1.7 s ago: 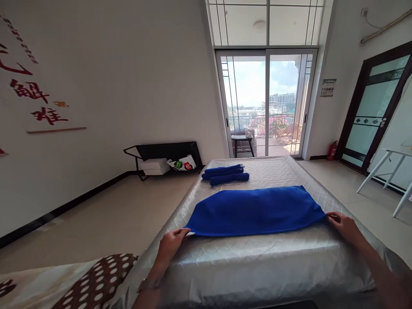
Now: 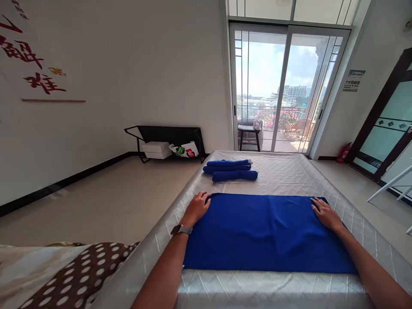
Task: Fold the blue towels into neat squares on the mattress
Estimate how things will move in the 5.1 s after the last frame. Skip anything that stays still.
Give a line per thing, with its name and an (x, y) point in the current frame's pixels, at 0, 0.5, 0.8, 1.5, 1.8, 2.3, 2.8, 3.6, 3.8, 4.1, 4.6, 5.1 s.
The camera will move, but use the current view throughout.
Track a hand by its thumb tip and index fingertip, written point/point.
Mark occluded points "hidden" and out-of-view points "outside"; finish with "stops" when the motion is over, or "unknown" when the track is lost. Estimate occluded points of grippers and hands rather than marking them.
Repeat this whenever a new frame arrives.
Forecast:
left hand: (209, 198)/(211, 195) (205, 196)/(207, 191) (216, 199)/(214, 192) (220, 199)/(219, 191) (220, 201)/(217, 192) stops
right hand: (311, 204)/(309, 198) (311, 204)/(309, 198) (311, 204)/(309, 198) (256, 201)/(256, 194) (242, 205)/(242, 196) (307, 201)/(308, 194) (317, 200)/(318, 194) (272, 203)/(272, 195) (305, 202)/(306, 195) (315, 201)/(318, 195) (249, 205)/(250, 195) (300, 203)/(301, 195)

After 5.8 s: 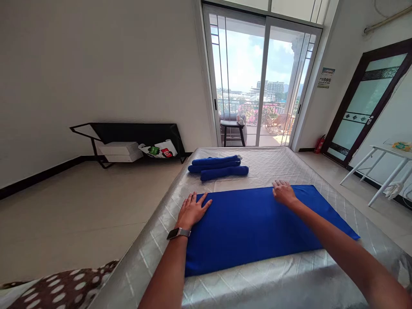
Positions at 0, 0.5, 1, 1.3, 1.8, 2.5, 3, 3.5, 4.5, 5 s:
left hand: (210, 200)/(205, 191) (209, 200)/(204, 192) (208, 200)/(203, 191) (207, 199)/(203, 191) (204, 199)/(202, 192) (215, 200)/(213, 191) (207, 202)/(205, 192) (208, 201)/(204, 192) (216, 211)/(215, 199) (196, 243)/(197, 225)
right hand: (272, 189)/(271, 183) (264, 195)/(264, 187) (304, 188)/(305, 183) (304, 188)/(304, 183) (230, 201)/(229, 192) (217, 204)/(219, 193) unknown

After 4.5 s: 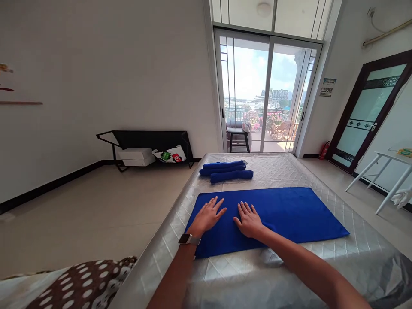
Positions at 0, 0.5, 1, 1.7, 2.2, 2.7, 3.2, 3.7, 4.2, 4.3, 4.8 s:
left hand: (224, 210)/(222, 200) (205, 238)/(206, 223) (203, 231)/(206, 218) (212, 201)/(209, 194) stops
right hand: (233, 217)/(237, 204) (282, 218)/(283, 206) (318, 214)/(318, 205) (285, 200)/(286, 192) (276, 191)/(276, 184) (275, 194)/(274, 188) (302, 188)/(302, 184) (250, 200)/(248, 193) (296, 191)/(296, 186) (301, 190)/(301, 186) (293, 188)/(293, 183)

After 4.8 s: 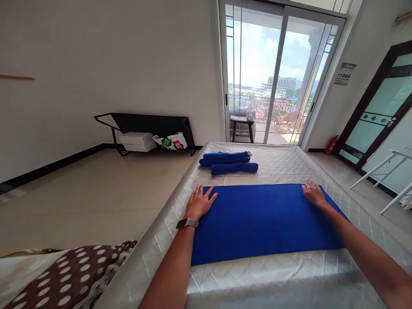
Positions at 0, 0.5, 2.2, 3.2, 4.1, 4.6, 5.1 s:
blue towel with white tag: (267, 221) (267, 221) (267, 221) (277, 210) (233, 215) (230, 218) (229, 217)
left hand: (215, 193)/(210, 185) (215, 193)/(211, 184) (224, 187)/(220, 183) (318, 188)/(315, 190) (211, 176)/(213, 177) (197, 189)/(200, 187) (184, 249)/(189, 242)
right hand: (302, 185)/(301, 179) (252, 195)/(253, 185) (356, 233)/(355, 238) (349, 227)/(338, 222) (192, 249)/(182, 250) (173, 271)/(171, 262) (269, 239)/(261, 235)

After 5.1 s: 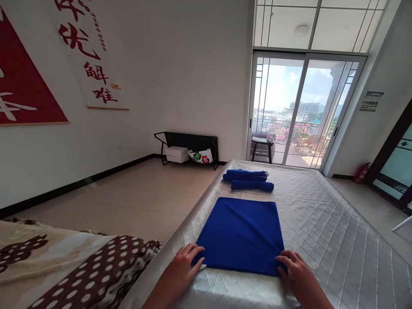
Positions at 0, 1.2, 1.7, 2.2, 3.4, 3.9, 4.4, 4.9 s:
blue towel with white tag: (243, 232) (282, 281) outside outside (277, 224) (277, 239) (278, 245) (278, 245)
left hand: (202, 253)/(207, 248) (209, 269)/(212, 270) outside (233, 306)/(235, 263) (239, 247)/(244, 248) (234, 270)/(239, 275) (236, 277)/(238, 277) (251, 248)/(258, 249)
right hand: (280, 263)/(271, 257) (376, 269)/(355, 252) outside outside (324, 257)/(320, 262) (339, 285)/(329, 289) (307, 233)/(301, 229) (293, 217)/(296, 209)

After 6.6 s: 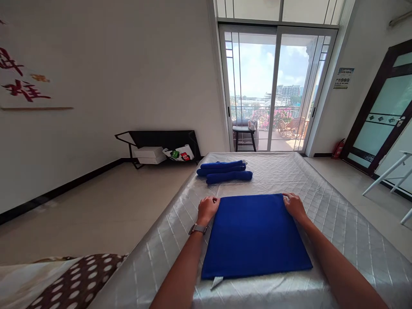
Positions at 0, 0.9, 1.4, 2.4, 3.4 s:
left hand: (218, 198)/(217, 202) (219, 199)/(221, 198) (218, 198)/(222, 197) (235, 202)/(230, 194) (242, 200)/(238, 193)
right hand: (284, 196)/(281, 193) (283, 197)/(278, 194) (283, 195)/(278, 192) (269, 198)/(273, 190) (270, 198)/(273, 190)

